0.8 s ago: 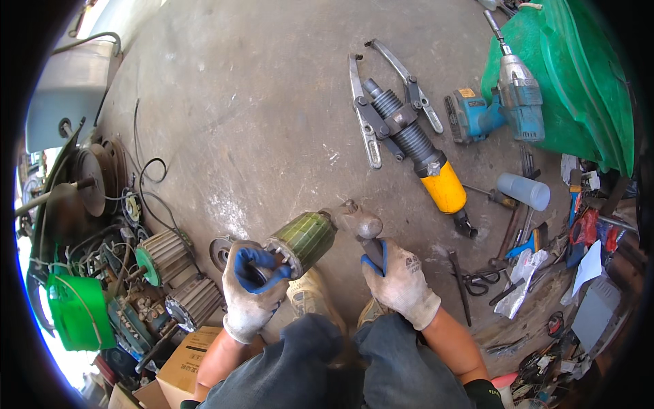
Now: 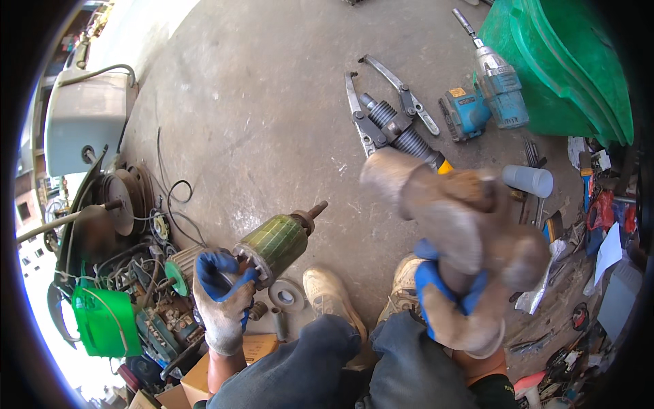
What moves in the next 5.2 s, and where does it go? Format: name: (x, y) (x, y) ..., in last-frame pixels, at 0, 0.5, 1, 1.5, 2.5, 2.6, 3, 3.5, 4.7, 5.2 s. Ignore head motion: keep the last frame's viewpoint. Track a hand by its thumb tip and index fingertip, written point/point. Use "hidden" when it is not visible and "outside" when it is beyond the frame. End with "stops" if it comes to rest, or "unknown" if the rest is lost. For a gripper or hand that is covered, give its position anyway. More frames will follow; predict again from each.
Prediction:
green motor rotor with shaft: (274, 245) (282, 261) (326, 243) (314, 219) (239, 212) (243, 208) (235, 236) (229, 233) (215, 245) (224, 256)
ball-peen hammer: (455, 210) (427, 213) (391, 225) (380, 214) (327, 191) (322, 221) (364, 214) (359, 213) (311, 275) (306, 281)
left hand: (250, 277)/(229, 265) (264, 288)/(243, 277) (308, 267)/(293, 252) (295, 229)/(271, 209) (219, 205)/(211, 198) (232, 202)/(220, 194) (204, 225)/(201, 212) (202, 225)/(196, 209) (188, 234)/(184, 219) (207, 247)/(205, 234)
right hand: (417, 266)/(437, 222) (393, 274)/(408, 242) (401, 260)/(408, 245) (391, 246)/(397, 236) (328, 240)/(328, 221) (335, 256)/(341, 244) (346, 278)/(363, 243) (332, 288)/(338, 270) (320, 310)/(333, 300) (317, 314)/(327, 301)

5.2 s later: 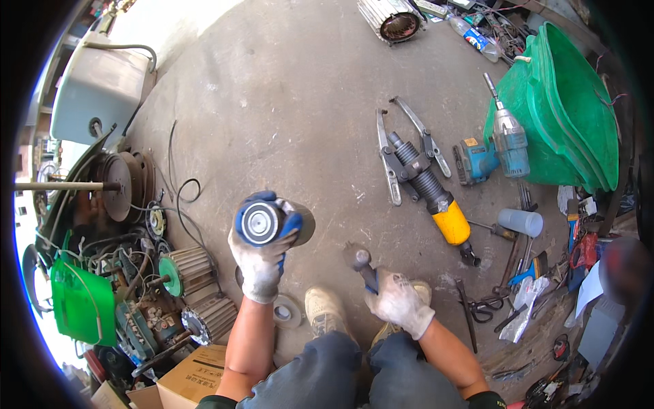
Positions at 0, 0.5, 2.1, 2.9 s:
green motor rotor with shaft: (286, 222) (269, 217) (269, 196) (318, 190)
ball-peen hammer: (359, 258) (341, 249) (340, 225) (429, 209)
left hand: (267, 210)/(266, 196) (250, 207)/(252, 192) (261, 188)/(256, 177) (294, 176)/(300, 172)
right hand: (370, 290)/(378, 278) (357, 279)/(363, 275) (353, 261)/(362, 252) (433, 238)/(435, 236)

